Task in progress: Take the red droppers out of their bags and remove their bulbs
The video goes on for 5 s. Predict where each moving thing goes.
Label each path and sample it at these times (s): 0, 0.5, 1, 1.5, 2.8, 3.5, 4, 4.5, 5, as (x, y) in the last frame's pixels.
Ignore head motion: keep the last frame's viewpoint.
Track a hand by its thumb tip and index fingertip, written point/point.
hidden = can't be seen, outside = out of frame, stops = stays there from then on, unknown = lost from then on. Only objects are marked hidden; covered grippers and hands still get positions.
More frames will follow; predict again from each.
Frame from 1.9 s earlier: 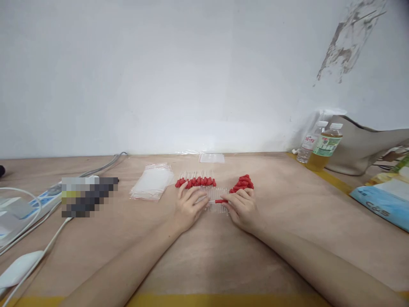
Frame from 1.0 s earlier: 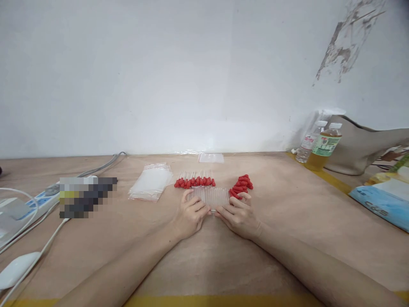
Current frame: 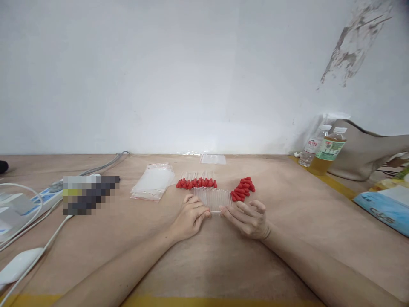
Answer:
clear dropper tube: (212, 212) (206, 186) (207, 196) hidden hidden hidden hidden hidden hidden
red rubber bulb: hidden hidden hidden hidden hidden (222, 204) (223, 211) (242, 191) (246, 184)
clear dropper tube: hidden hidden hidden hidden hidden (210, 203) (214, 211) (200, 193) (204, 193)
left hand: (208, 211)/(206, 219) (199, 195)/(206, 184) (207, 202)/(214, 201) (208, 205)/(212, 205) (203, 197)/(199, 179) (206, 203)/(212, 200) (210, 211)/(212, 213) (193, 196)/(199, 194) (203, 196)/(207, 198)
right hand: (232, 212)/(221, 213) (251, 177)/(249, 170) (249, 175)/(251, 175) (249, 177)/(250, 178) (216, 183)/(219, 185) (221, 209)/(218, 198) (223, 212)/(220, 210) (244, 197)/(239, 192) (249, 187)/(246, 184)

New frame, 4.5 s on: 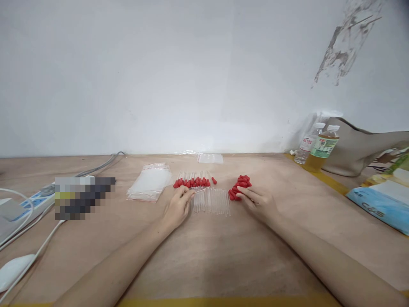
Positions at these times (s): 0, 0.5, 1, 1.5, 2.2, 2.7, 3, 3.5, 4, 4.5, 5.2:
red rubber bulb: (214, 181) (214, 181) (214, 181) (214, 181) (214, 181) (215, 175) (221, 186) (228, 184) (235, 182) (243, 179) hidden
clear dropper tube: (210, 174) (210, 174) (210, 174) (210, 174) (210, 174) (212, 169) (206, 185) (210, 210) (212, 213) (199, 189) hidden
left hand: (190, 196)/(196, 194) (200, 196)/(205, 198) (208, 207)/(213, 201) (209, 213)/(211, 200) (204, 206)/(207, 192) (201, 203)/(202, 188) (192, 196)/(190, 179) (209, 211)/(211, 211) (207, 212)/(205, 216) (194, 197)/(202, 189) (213, 202)/(218, 204)
right hand: (241, 197)/(236, 191) (246, 186)/(243, 183) (241, 188)/(236, 185) (237, 194)/(235, 195) (224, 175)/(224, 177) (215, 173)/(218, 174) (220, 187)/(219, 179) (216, 214)/(213, 209) (221, 214)/(220, 214) (245, 181)/(240, 178) (233, 189)/(234, 189)

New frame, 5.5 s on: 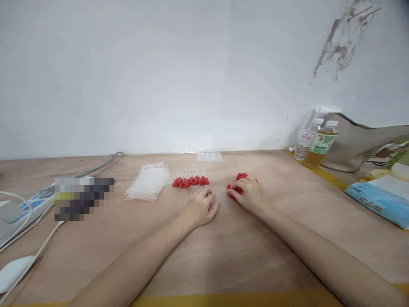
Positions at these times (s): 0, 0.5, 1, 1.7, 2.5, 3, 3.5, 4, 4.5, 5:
red rubber bulb: hidden hidden hidden (213, 169) (220, 209) (231, 200) (247, 167) (237, 173) (241, 175) hidden
clear dropper tube: hidden hidden hidden (207, 163) (211, 205) (198, 201) (206, 187) hidden hidden hidden
left hand: (217, 202)/(217, 200) (216, 200)/(216, 196) (175, 193)/(175, 189) (179, 199)/(181, 191) (210, 209)/(213, 206) (195, 201)/(196, 205) (203, 193)/(209, 190) (220, 203)/(221, 201) (193, 202)/(195, 194) (183, 200)/(184, 195)
right hand: (230, 188)/(234, 190) (234, 186)/(236, 188) (216, 177)/(218, 183) (211, 171)/(213, 169) (219, 212)/(215, 205) (233, 201)/(229, 200) (248, 170)/(244, 166) (240, 176)/(240, 176) (245, 167)/(246, 169) (205, 181)/(202, 176)

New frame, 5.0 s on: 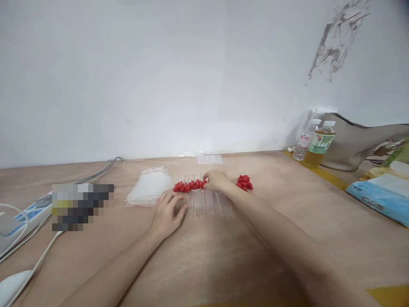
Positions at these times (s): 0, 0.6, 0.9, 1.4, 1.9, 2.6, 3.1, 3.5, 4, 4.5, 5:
red rubber bulb: hidden (206, 178) (211, 175) (230, 202) hidden hidden (251, 173) (242, 170) (242, 178) hidden hidden
clear dropper tube: hidden hidden (203, 170) (216, 200) (216, 209) (219, 213) (203, 190) hidden hidden hidden hidden
left hand: (184, 205)/(185, 200) (186, 206)/(187, 201) (185, 205)/(187, 200) (207, 206)/(213, 194) (213, 210)/(213, 210) (214, 214)/(213, 219) (195, 196)/(204, 190) (212, 199)/(215, 201) (222, 207)/(223, 201) (191, 205)/(194, 201) (191, 205)/(194, 203)
right hand: (206, 185)/(203, 180) (208, 182)/(204, 181) (212, 176)/(206, 173) (231, 204)/(234, 204) (224, 212)/(219, 209) (233, 213)/(222, 214) (253, 176)/(247, 169) (244, 170)/(245, 171) (241, 178)/(242, 180) (246, 169)/(244, 169) (207, 182)/(210, 184)

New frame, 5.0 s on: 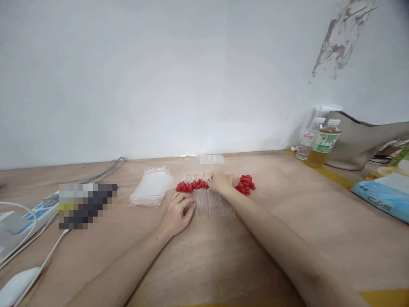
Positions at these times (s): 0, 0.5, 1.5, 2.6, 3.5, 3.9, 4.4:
red rubber bulb: (212, 178) (218, 195) (227, 213) (245, 173) (245, 176) hidden hidden
clear dropper tube: hidden (205, 193) (207, 214) hidden hidden hidden hidden
red rubber bulb: hidden (223, 180) (223, 180) (223, 180) (223, 180) (220, 190) (215, 203)
clear dropper tube: hidden (217, 174) (217, 174) (217, 174) (217, 174) (213, 174) (204, 201)
left hand: (193, 205)/(196, 203) (195, 203)/(195, 185) (200, 214)/(201, 216) (193, 206)/(192, 200) (192, 206)/(193, 200) (188, 204)/(184, 196) (194, 208)/(195, 190)
right hand: (209, 181)/(212, 184) (219, 196)/(214, 192) (228, 213)/(224, 211) (247, 177)/(244, 173) (245, 170)/(244, 173) (221, 181)/(222, 178) (216, 201)/(214, 197)

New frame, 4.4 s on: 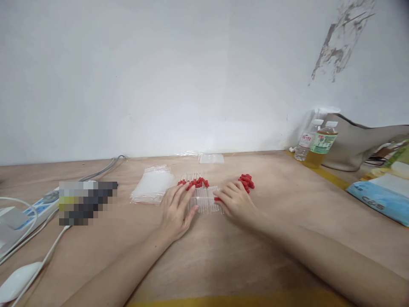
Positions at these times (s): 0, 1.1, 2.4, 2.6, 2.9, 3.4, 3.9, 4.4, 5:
red rubber bulb: (217, 199) (220, 220) (233, 195) (232, 193) (228, 197) (190, 197) (166, 198) stops
clear dropper tube: (205, 198) (212, 221) (185, 195) (188, 202) hidden hidden hidden hidden hidden
dropper with red bulb: hidden hidden hidden hidden hidden hidden hidden (202, 175) (200, 198)
left hand: (195, 205)/(195, 188) (207, 221)/(206, 231) (182, 199)/(184, 198) (187, 199)/(188, 200) (189, 200)/(189, 197) (193, 195)/(192, 192) (175, 197)/(168, 197) (172, 193)/(169, 193) (198, 204)/(201, 197)
right hand: (216, 198)/(214, 195) (223, 221)/(215, 221) (239, 199)/(232, 189) (238, 199)/(233, 195) (235, 203)/(228, 200) (196, 207)/(195, 203) (202, 179)/(206, 180) (203, 177)/(204, 180) (213, 192)/(213, 193)

